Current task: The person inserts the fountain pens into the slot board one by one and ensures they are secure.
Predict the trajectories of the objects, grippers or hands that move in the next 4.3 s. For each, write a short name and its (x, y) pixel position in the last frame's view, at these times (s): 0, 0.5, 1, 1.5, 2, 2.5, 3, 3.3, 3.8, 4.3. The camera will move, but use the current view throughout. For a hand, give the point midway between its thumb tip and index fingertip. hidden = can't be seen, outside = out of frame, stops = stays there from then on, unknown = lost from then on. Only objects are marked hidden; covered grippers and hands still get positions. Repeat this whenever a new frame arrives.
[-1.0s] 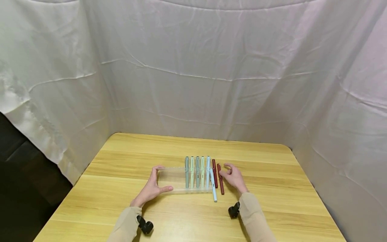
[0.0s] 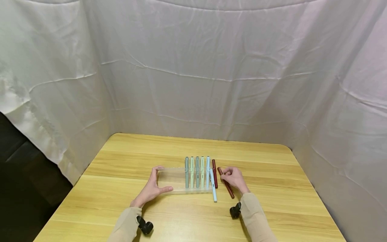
dark red fountain pen: (226, 183) (227, 182) (228, 181) (229, 179) (226, 176) (224, 172) (221, 169) (217, 168) (209, 168) (199, 169)
right hand: (223, 176) (224, 176) (225, 174) (225, 172) (225, 168) (225, 164) (223, 159) (220, 159) (211, 158) (202, 160)

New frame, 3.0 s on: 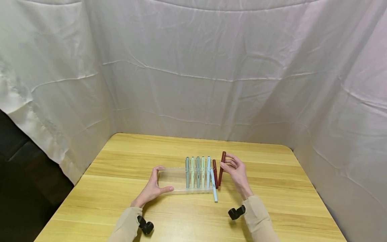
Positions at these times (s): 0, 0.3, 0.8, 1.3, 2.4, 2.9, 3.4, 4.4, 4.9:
dark red fountain pen: (222, 169) (218, 168) (210, 168) (200, 169) (185, 174) (184, 175) stops
right hand: (223, 159) (220, 159) (212, 158) (202, 161) (186, 167) (183, 168) (181, 165) stops

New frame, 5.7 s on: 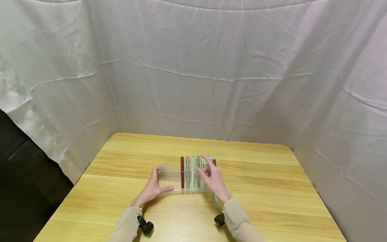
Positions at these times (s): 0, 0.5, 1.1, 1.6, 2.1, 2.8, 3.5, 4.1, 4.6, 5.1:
dark red fountain pen: (215, 164) (215, 164) (215, 164) (215, 164) (216, 175) (220, 181) (222, 187) stops
right hand: (199, 162) (224, 166) (224, 170) (221, 171) (221, 173) (222, 173) (222, 173) (221, 175) stops

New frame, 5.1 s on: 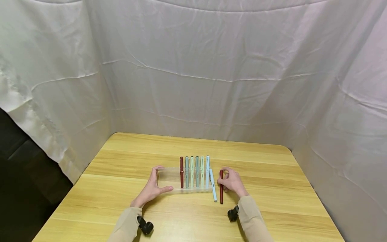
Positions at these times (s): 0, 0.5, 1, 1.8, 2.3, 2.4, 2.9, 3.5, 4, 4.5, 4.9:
dark red fountain pen: (221, 187) (221, 186) (221, 185) (215, 174) (202, 169) (199, 169) (185, 170) (180, 173) (179, 175) stops
right hand: (221, 176) (221, 175) (222, 173) (217, 162) (205, 158) (202, 158) (188, 161) (181, 165) (180, 167) (177, 166) (176, 165)

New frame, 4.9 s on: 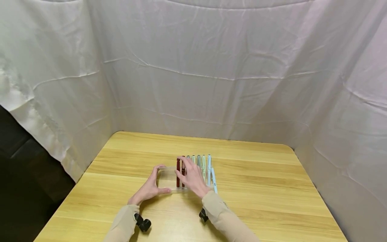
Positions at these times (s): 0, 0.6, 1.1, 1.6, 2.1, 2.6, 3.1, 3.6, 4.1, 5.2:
right hand: (177, 164) (177, 163) (177, 162) (179, 162) (209, 161) (224, 169) (221, 174) stops

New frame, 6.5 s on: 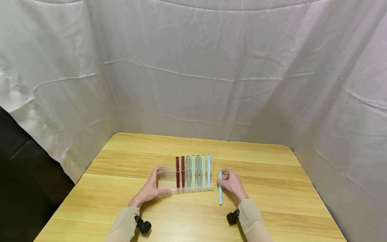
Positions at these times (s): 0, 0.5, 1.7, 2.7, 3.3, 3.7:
light blue fountain pen: (221, 188) (221, 189) (221, 187) (214, 176) (196, 170) (187, 168)
right hand: (220, 176) (220, 177) (221, 175) (217, 163) (200, 160) (191, 159)

